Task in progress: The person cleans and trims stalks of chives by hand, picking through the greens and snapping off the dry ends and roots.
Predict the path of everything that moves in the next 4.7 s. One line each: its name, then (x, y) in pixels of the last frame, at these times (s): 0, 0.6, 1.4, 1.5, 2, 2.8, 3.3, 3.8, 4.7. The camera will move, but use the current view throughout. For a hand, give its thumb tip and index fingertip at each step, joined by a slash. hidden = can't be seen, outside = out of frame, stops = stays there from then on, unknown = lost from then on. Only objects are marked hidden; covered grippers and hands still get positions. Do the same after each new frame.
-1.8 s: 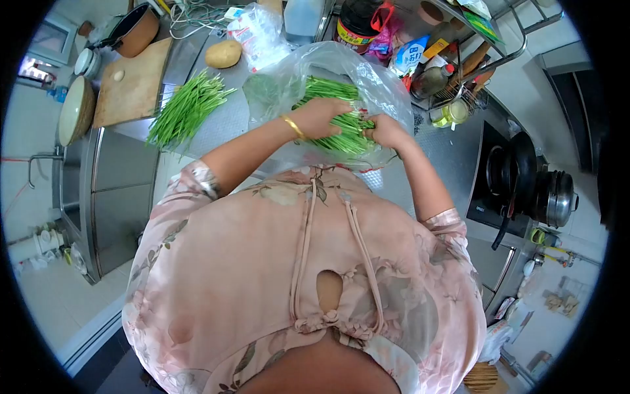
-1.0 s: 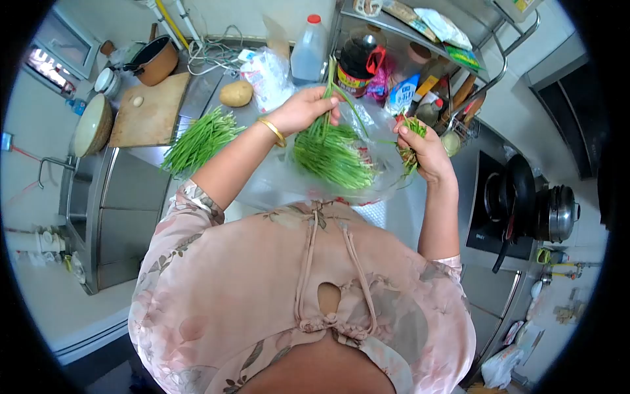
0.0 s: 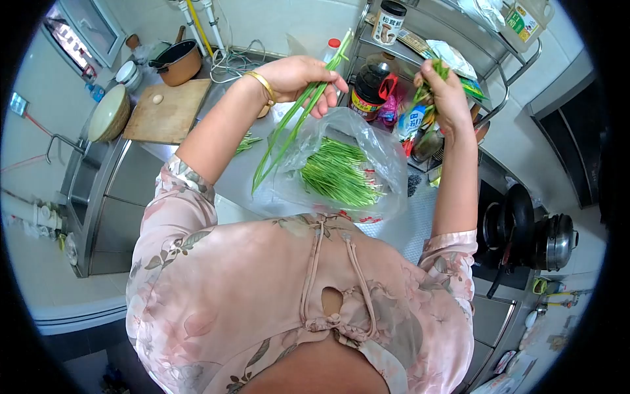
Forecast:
wad of chive trimmings: (430, 84) (357, 80) (372, 74) (369, 74) (353, 93) (368, 81) (375, 127) (359, 115) (347, 98)
a few long chive stalks: (304, 100) (320, 85) (320, 78) (319, 75) (323, 79) (331, 76) (316, 74) (309, 71) (311, 61)
left hand: (337, 73)/(343, 89) (331, 43)/(345, 52) (329, 41)/(342, 49) (324, 36)/(338, 45) (327, 39)/(342, 47) (322, 32)/(336, 39) (294, 27)/(305, 29) (289, 26)/(299, 28) (294, 29)/(304, 29)
right hand: (423, 63)/(419, 65) (330, 85)/(340, 83) (363, 62)/(357, 65) (353, 70)/(351, 73) (329, 82)/(335, 87) (358, 69)/(358, 69) (356, 130)/(355, 126) (340, 120)/(348, 117) (342, 99)/(347, 93)

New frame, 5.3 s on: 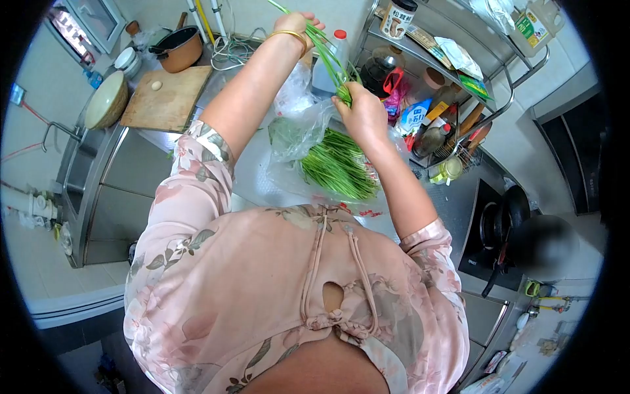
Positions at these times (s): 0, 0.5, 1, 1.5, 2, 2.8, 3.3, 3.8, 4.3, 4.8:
wad of chive trimmings: (344, 94) (348, 94) (338, 128) (438, 150) (362, 98) (375, 162) (388, 159) (403, 156) (454, 111) (406, 104)
a few long chive stalks: (323, 47) (323, 49) (317, 47) (311, 41) (317, 50) (225, 63) (215, 118) hidden hidden hidden
single chive stalk: hidden hidden hidden hidden hidden hidden hidden (355, 150) (363, 119) (358, 99)
left hand: (303, 15)/(312, 16) (303, 13)/(311, 13) (303, 5)/(312, 7) outside/(303, 1) (294, 0)/(305, 3) (226, 61)/(230, 55) (223, 116)/(227, 103) (339, 133)/(348, 116) (386, 104)/(386, 109) (371, 97)/(367, 97)
right hand: (338, 102)/(347, 90) (335, 89)/(335, 92) (328, 137)/(327, 139) (449, 132)/(444, 142) (346, 97)/(343, 91) (364, 159)/(365, 165) (373, 182)/(377, 179) (392, 157)/(397, 156) (439, 97)/(444, 91) (390, 95)/(392, 96)

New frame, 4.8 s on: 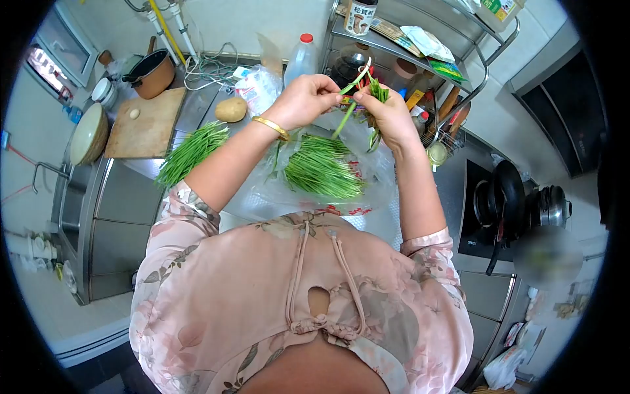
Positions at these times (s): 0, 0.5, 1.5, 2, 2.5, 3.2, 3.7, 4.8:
wad of chive trimmings: (376, 100) (390, 100) (331, 92) (327, 86) (342, 110) (331, 123) (319, 133) hidden
single chive stalk: (327, 102) (315, 106) (297, 76) (301, 80) (291, 72) (279, 72) (262, 80) (193, 141)
left hand: (340, 99)/(337, 100) (332, 92)/(335, 102) (296, 33)/(303, 39) (295, 31)/(302, 37) (258, 22)/(265, 25) (238, 28)/(245, 29) (225, 35)/(230, 34) (206, 125)/(203, 117)
right hand: (358, 94)/(361, 94) (378, 93)/(373, 82) (314, 97)/(314, 98) (313, 82)/(313, 83) (330, 105)/(321, 105) (312, 122)/(318, 121) (303, 133)/(301, 136) (354, 175)/(355, 172)

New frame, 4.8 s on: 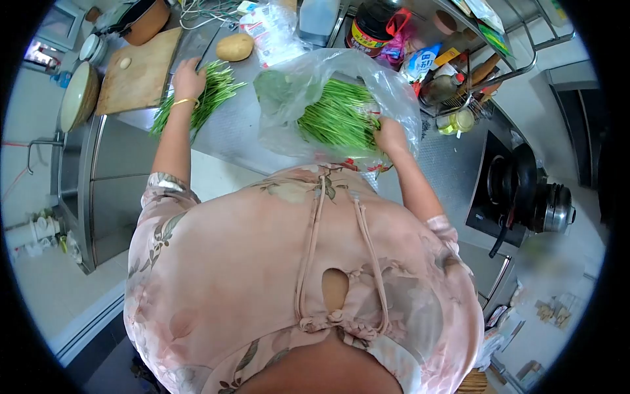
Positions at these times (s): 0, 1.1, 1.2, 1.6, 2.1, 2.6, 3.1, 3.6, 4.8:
wad of chive trimmings: hidden (466, 87) (470, 77) (434, 37) (400, 70) (375, 23) (409, 18) (393, 75) (369, 125)
single chive stalk: hidden (372, 71) (370, 59) (371, 59) (332, 4) (339, 5) outside outside (188, 83)
left hand: (204, 68)/(200, 58) (396, 67)/(399, 72) (395, 49)/(400, 60) (400, 43)/(402, 58) outside outside outside outside (194, 72)/(201, 61)
right hand: (377, 130)/(378, 126) (453, 67)/(449, 72) (457, 58)/(451, 60) (412, 23)/(411, 25) (381, 64)/(379, 68) (347, 22)/(352, 24) (388, 11)/(385, 13) (375, 63)/(360, 67) (366, 133)/(373, 126)

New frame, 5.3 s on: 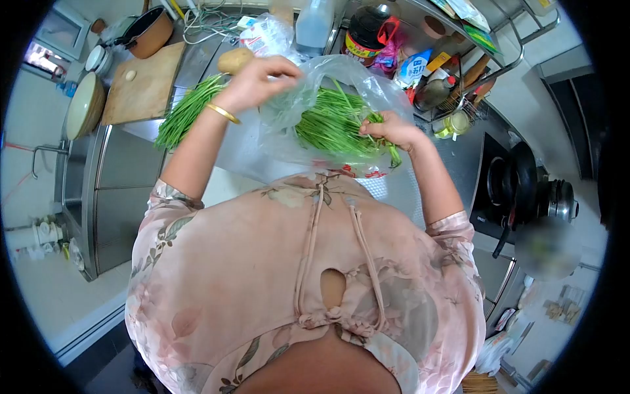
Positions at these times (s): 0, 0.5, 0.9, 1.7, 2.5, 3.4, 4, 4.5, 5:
wad of chive trimmings: (379, 128) (406, 120) (409, 86) (364, 75) (358, 68) (367, 110) (371, 128) (449, 87) (382, 46)
thin chive stalk: (349, 108) (363, 100) (329, 49) (316, 31) (268, 19) hidden hidden hidden hidden
handful of chive stalks: hidden hidden hidden hidden hidden hidden (344, 119) (340, 56) (338, 51)
left hand: (291, 84)/(299, 72) (352, 100)/(352, 95) (319, 18)/(326, 25) (297, 8)/(305, 11) (238, 2)/(250, 3) (251, 67)/(251, 57) (343, 126)/(352, 110) (354, 24)/(364, 38) (335, 2)/(360, 11)
right hand: (362, 131)/(362, 130) (385, 113)/(385, 119) (386, 79)/(383, 80) (349, 78)/(352, 71) (340, 64)/(335, 70) (368, 133)/(368, 121) (366, 131)/(367, 125) (439, 61)/(435, 66) (357, 52)/(360, 36)

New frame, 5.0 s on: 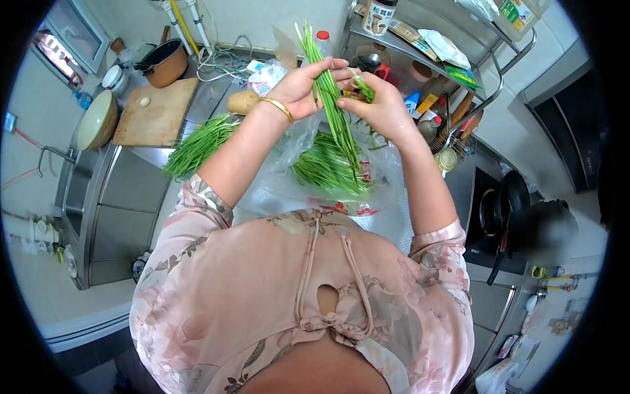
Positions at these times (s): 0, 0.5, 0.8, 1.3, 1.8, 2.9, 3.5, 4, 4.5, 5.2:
wad of chive trimmings: (365, 94) (373, 89) (362, 90) (380, 98) (405, 102) (355, 100) (402, 93) (356, 106) (360, 109) (381, 114)
handful of chive stalks: (330, 98) (331, 98) (334, 102) (318, 104) (312, 114) (323, 111) (307, 118) (316, 94) (320, 93) (327, 101)
left hand: (328, 57)/(348, 63) (329, 65)/(351, 68) (339, 72)/(355, 72) (334, 89)/(337, 102) (324, 80)/(325, 94) (340, 91)/(340, 97) (334, 92)/(325, 105) (321, 50)/(323, 58) (316, 55)/(325, 62) (331, 67)/(338, 70)
right hand: (344, 100)/(348, 85) (357, 80)/(357, 80) (343, 90)/(343, 86) (368, 92)/(363, 91) (395, 85)/(394, 87) (337, 101)/(336, 98) (392, 80)/(391, 82) (335, 111)/(336, 104) (346, 114)/(353, 111) (383, 92)/(380, 100)

